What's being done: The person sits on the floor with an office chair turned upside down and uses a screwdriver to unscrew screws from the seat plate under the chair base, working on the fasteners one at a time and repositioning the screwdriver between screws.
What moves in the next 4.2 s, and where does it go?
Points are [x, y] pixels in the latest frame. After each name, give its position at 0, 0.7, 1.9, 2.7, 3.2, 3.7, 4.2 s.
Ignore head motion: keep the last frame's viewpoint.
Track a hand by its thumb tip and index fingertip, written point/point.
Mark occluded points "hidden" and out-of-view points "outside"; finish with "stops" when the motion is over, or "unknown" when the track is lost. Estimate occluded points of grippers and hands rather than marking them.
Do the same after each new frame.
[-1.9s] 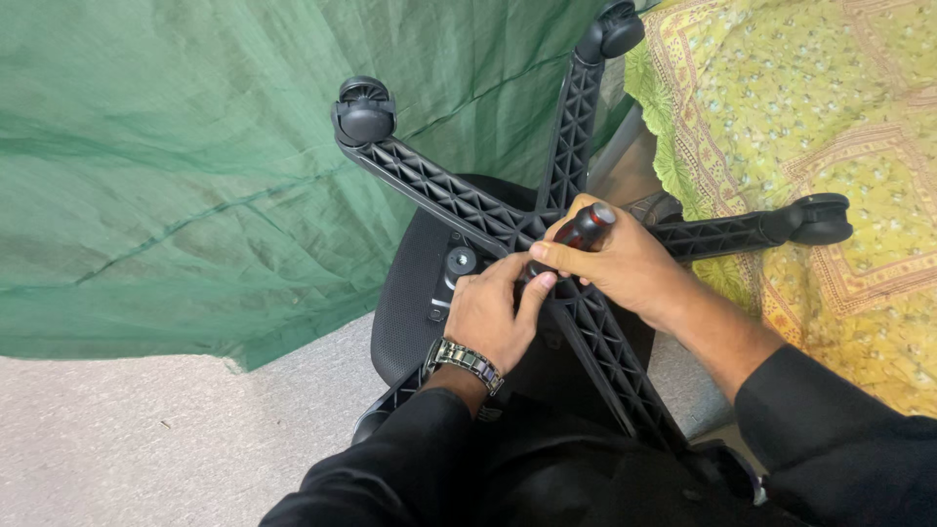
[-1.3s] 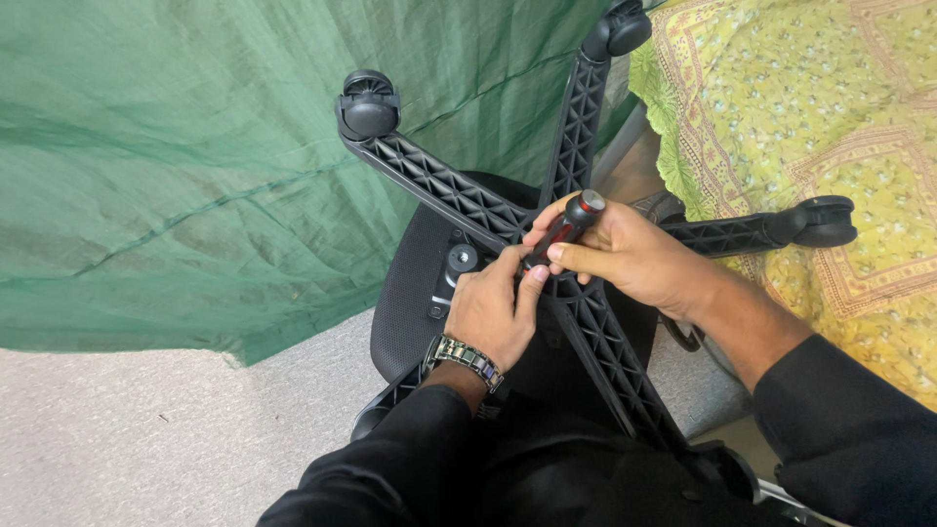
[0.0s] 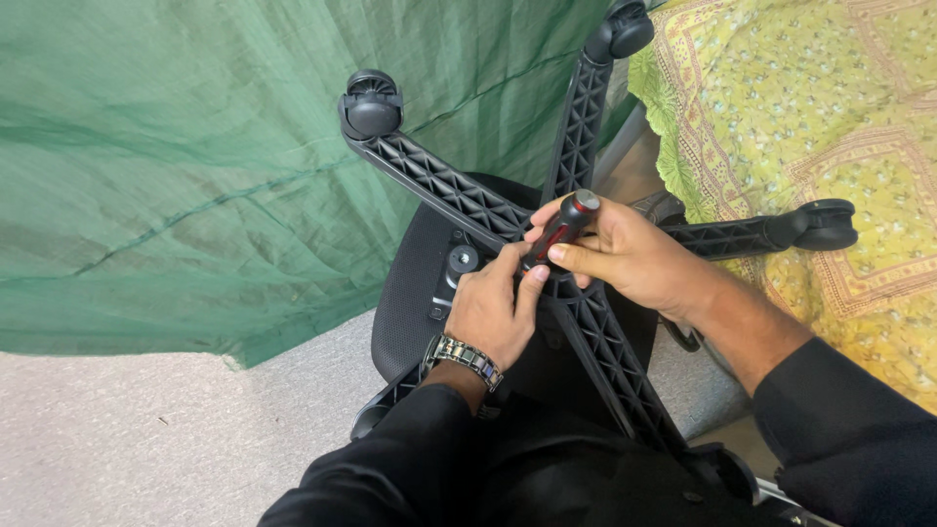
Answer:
right hand: [557, 255]/[545, 229] [533, 255]/[536, 233] [539, 261]/[553, 235] [553, 264]/[543, 235] [556, 262]/[547, 232] [542, 259]/[544, 236] [538, 252]/[543, 228]

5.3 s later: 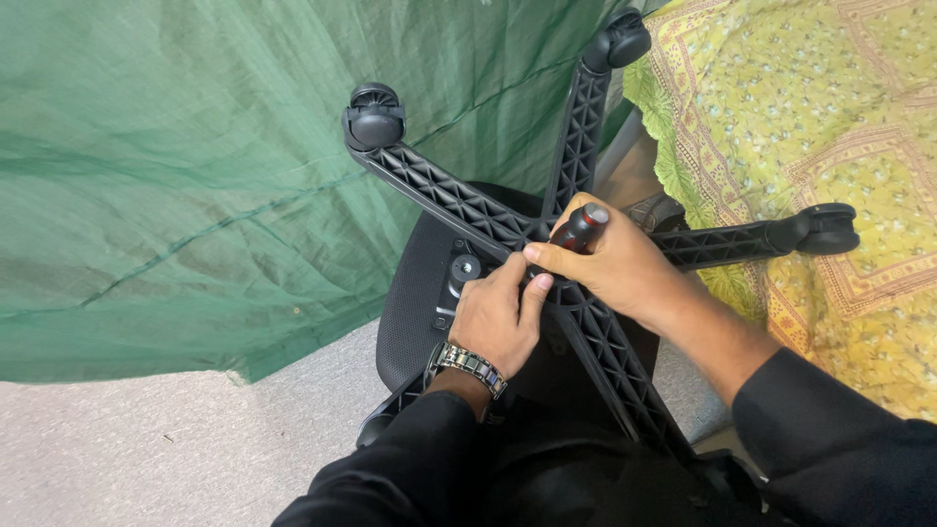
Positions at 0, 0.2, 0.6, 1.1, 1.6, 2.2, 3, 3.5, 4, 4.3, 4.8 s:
right hand: [533, 253]/[554, 238] [555, 257]/[543, 234] [548, 263]/[545, 231] [555, 258]/[546, 227] [559, 262]/[547, 236] [552, 266]/[547, 244] [546, 273]/[554, 252] [558, 265]/[545, 236] [550, 255]/[559, 241] [543, 254]/[563, 240] [558, 265]/[541, 237]

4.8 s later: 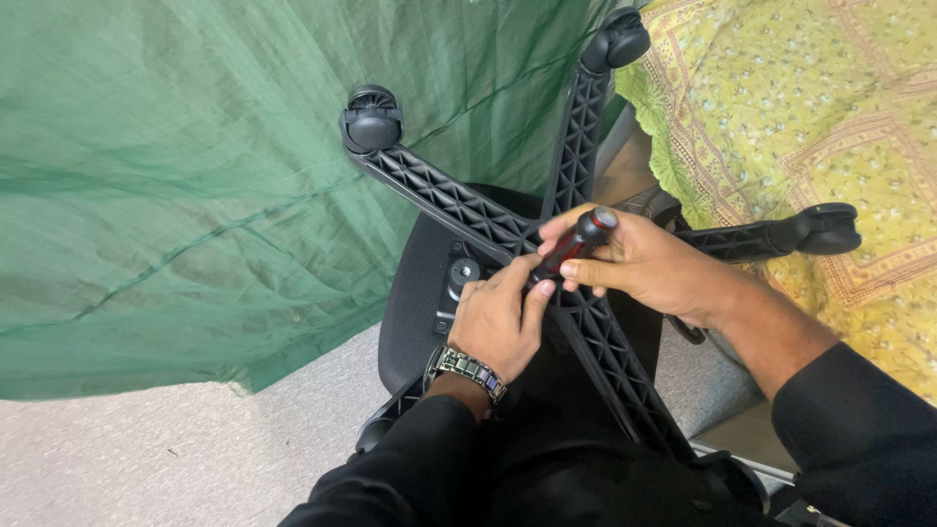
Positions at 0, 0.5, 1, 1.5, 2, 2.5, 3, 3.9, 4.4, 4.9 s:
right hand: [561, 272]/[543, 244] [547, 273]/[564, 251] [558, 271]/[550, 241] [569, 274]/[554, 250] [551, 272]/[554, 255] [547, 261]/[560, 249] [568, 269]/[554, 231] [570, 272]/[556, 249] [559, 263]/[574, 246] [566, 268]/[561, 242]

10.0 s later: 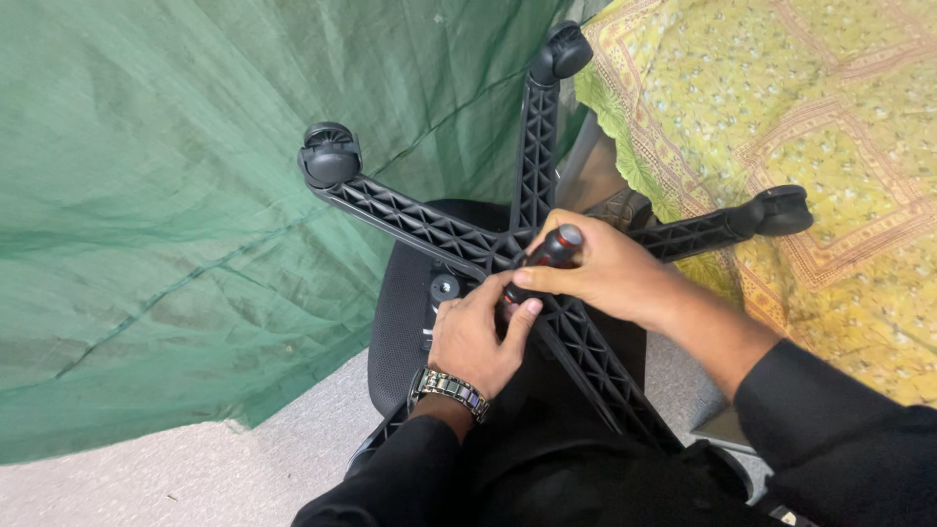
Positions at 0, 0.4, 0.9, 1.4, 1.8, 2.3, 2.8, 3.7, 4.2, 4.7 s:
black and red screwdriver: [533, 271] [538, 270] [531, 271] [550, 264] [559, 273] [568, 273] [539, 291] stops
left hand: [532, 305]/[517, 279] [530, 303]/[514, 279] [532, 300]/[511, 279] [515, 318]/[504, 294] [494, 375]/[487, 336] [506, 389]/[510, 324] [505, 352]/[509, 322] [517, 343]/[514, 335] [517, 338]/[500, 338] [512, 335]/[505, 334]
right hand: [519, 274]/[533, 259] [533, 282]/[528, 258] [529, 264]/[554, 249] [552, 254]/[551, 248] [561, 238]/[560, 242] [580, 241]/[573, 242] [542, 274]/[539, 264] [534, 312]/[531, 278] [549, 312]/[536, 276] [547, 305]/[534, 281]

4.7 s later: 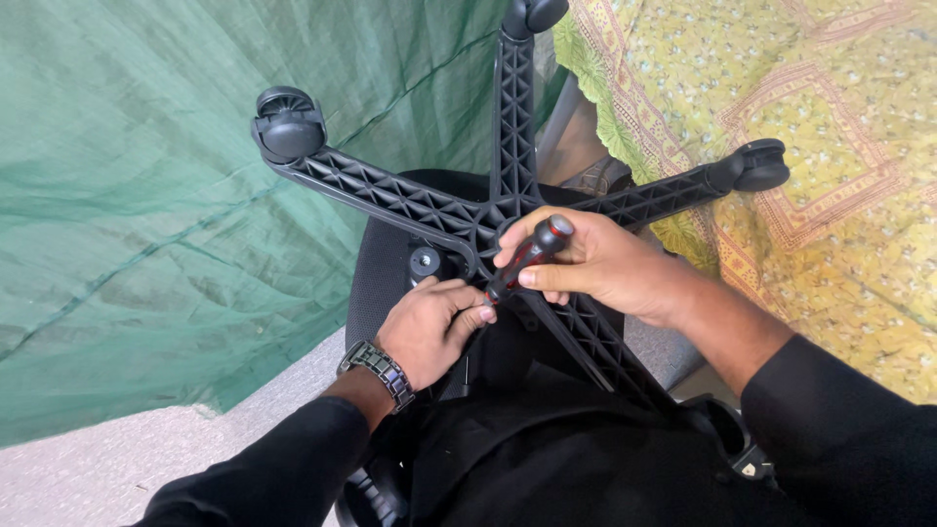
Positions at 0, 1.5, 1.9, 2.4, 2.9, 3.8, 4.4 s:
left hand: [490, 314]/[483, 313] [495, 328]/[480, 320] [497, 326]/[482, 318] [499, 324]/[487, 315] [501, 331]/[477, 315] [513, 277]/[513, 262] [528, 295]/[506, 275]
right hand: [523, 282]/[511, 257] [521, 279]/[502, 251] [524, 279]/[515, 258] [515, 275]/[517, 256] [512, 283]/[521, 255] [524, 266]/[519, 243] [506, 274]/[518, 255]

